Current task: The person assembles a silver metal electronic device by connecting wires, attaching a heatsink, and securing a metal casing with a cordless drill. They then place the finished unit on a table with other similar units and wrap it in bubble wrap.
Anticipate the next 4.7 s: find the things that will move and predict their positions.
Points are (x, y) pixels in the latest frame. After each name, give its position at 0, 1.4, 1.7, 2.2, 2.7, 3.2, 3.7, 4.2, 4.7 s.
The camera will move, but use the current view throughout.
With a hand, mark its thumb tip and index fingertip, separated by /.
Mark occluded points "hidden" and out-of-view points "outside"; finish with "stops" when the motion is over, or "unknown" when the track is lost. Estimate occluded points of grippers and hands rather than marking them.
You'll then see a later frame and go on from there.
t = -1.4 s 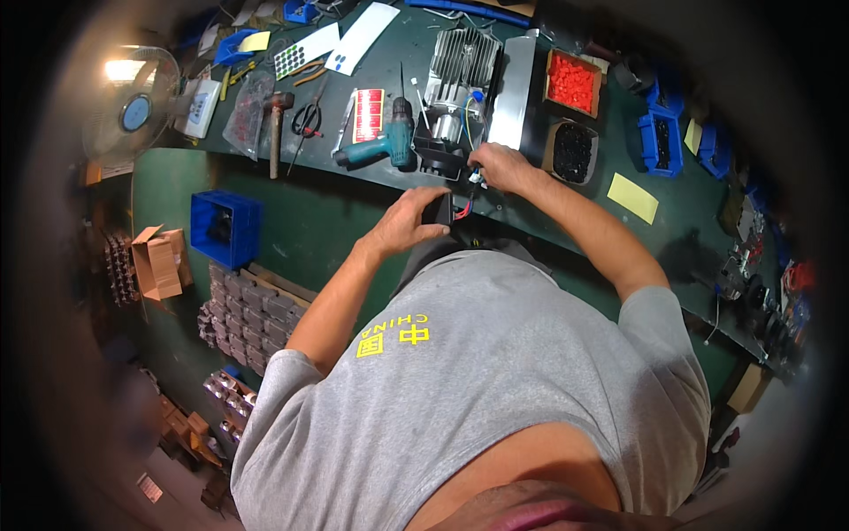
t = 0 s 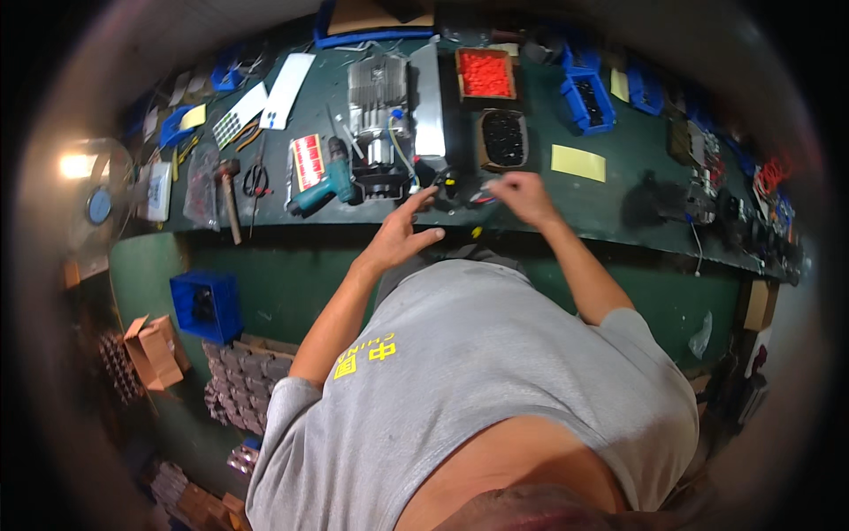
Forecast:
black control box with wires: (435, 202) (409, 199) (405, 195) (389, 188) (402, 185) (414, 178) (447, 146) (442, 144) (429, 142)
small black cable with connectors: (482, 196) (574, 167) stops
left hand: (439, 235)/(433, 189) (413, 204)/(408, 191) (414, 208)/(401, 177) (399, 205)/(378, 165) (397, 207)/(396, 152) (411, 131)/(411, 128) (412, 109)/(417, 100) (407, 128)/(414, 121) (404, 134)/(408, 125)
right hand: (489, 185)/(500, 197) (423, 201)/(421, 184) (420, 199)/(422, 175) (416, 180)/(422, 154) (418, 207)/(403, 162) (432, 196)/(415, 150) (454, 168)/(444, 130) (446, 168)/(439, 131) (433, 169)/(427, 127)

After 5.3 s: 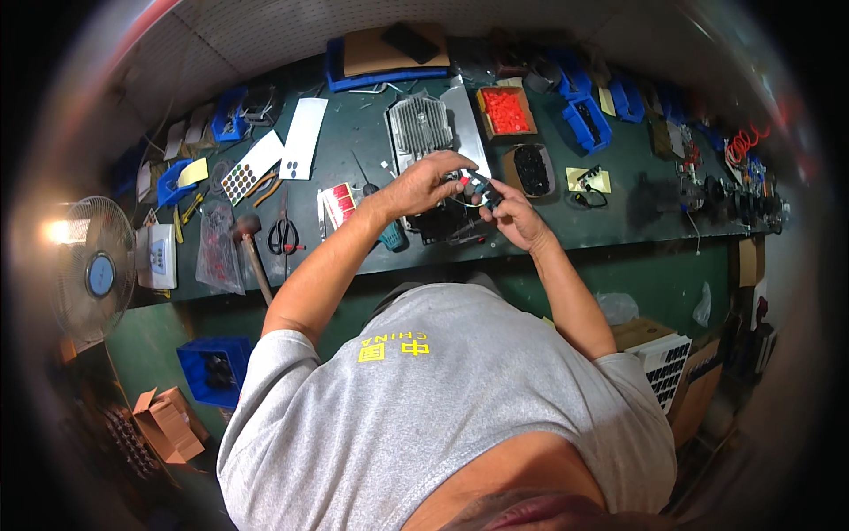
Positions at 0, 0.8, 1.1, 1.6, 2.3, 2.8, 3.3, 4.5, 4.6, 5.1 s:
black control box with wires: (483, 190) (472, 180) (469, 188) (469, 193) (463, 195) (460, 198) (464, 205) (426, 196) stops
left hand: (466, 188)/(477, 166) (394, 167)/(397, 169) (427, 192)/(433, 183) (447, 197)/(450, 194) (451, 200)/(440, 196) (445, 202)/(443, 181) (442, 217)/(446, 192) (423, 219)/(420, 194) (420, 217)/(416, 193) (428, 215)/(424, 193)
right hand: (499, 212)/(475, 184) (490, 197)/(470, 177) (486, 202)/(467, 183) (486, 208)/(468, 186) (480, 211)/(464, 187) (479, 215)/(461, 189) (476, 221)/(461, 194) (457, 197)/(447, 196) stops

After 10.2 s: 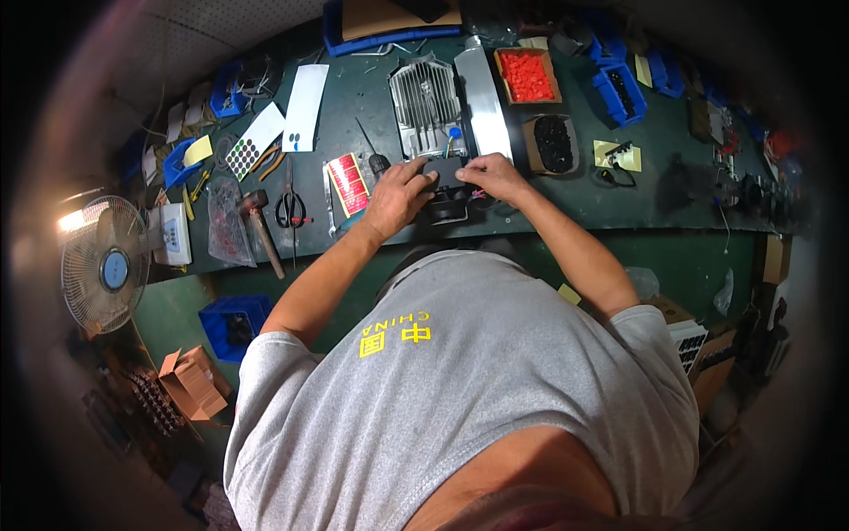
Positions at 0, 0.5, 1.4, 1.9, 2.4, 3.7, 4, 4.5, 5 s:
silver metal casing: (483, 102) (483, 102) (514, 103) stops
left hand: (428, 196)/(434, 175) (449, 182)/(449, 172) stops
right hand: (458, 175)/(463, 177) (458, 171)/(462, 161) (481, 169)/(481, 148) (492, 170)/(490, 147) (490, 166)/(486, 168) (477, 171)/(483, 175) (472, 170)/(476, 172) (469, 169)/(478, 175) (467, 170)/(482, 178)

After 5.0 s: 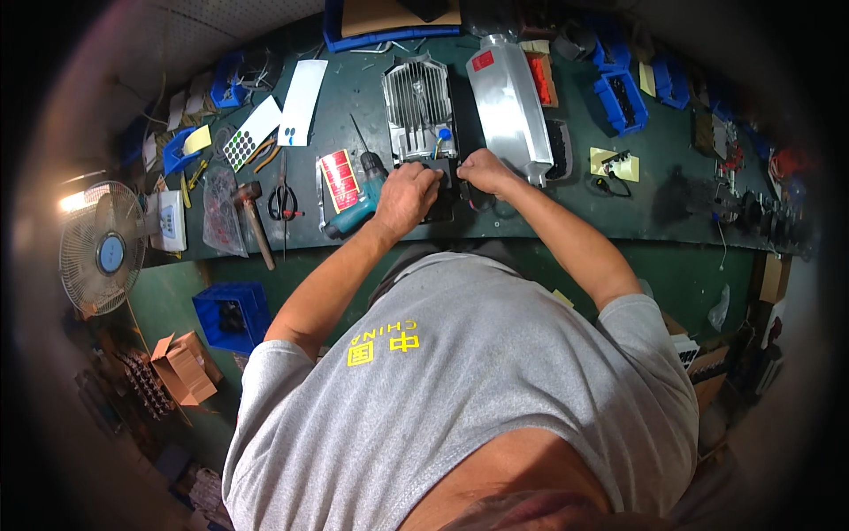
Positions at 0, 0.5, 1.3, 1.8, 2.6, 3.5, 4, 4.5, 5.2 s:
black control box with wires: (438, 175) (437, 174) (427, 176) stops
teal cordless drill: (367, 198) (367, 198) (366, 190) (380, 196) (320, 304) (342, 265) (331, 269) (332, 211) (394, 132)
left hand: (435, 187)/(439, 175) (436, 187)/(440, 174) (382, 195)/(380, 174) (373, 212)/(365, 178) (340, 301)/(330, 296) (371, 271)/(365, 262) (360, 281)/(353, 262) (354, 226)/(349, 198) (384, 172)/(375, 139)
right hand: (458, 171)/(472, 181) (463, 171)/(474, 179) (485, 168)/(487, 158) (348, 122)/(347, 111) (352, 148)/(356, 147) (470, 165)/(463, 157) (468, 181)/(457, 177) (437, 157)/(421, 148) (442, 188)/(437, 168)

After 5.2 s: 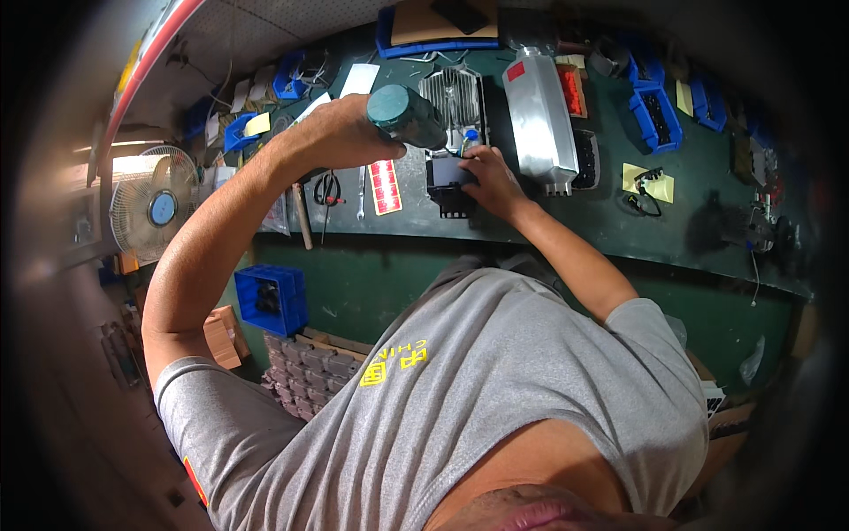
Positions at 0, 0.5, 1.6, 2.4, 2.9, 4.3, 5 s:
teal cordless drill: (405, 117) (409, 120) (407, 111) (349, 108) (377, 197) (386, 177) (386, 177)
left hand: (398, 153)/(396, 127) (400, 156)/(394, 132) (390, 152)/(393, 132) (364, 138)/(358, 111) (384, 223)/(369, 199) (389, 195)/(388, 197) (396, 223)/(393, 228)
right hand: (469, 186)/(464, 166) (466, 185)/(463, 166) (461, 186)/(460, 166) (562, 225)/(554, 222) (556, 238)/(550, 237) (597, 136)/(597, 131) (579, 95)/(574, 88)

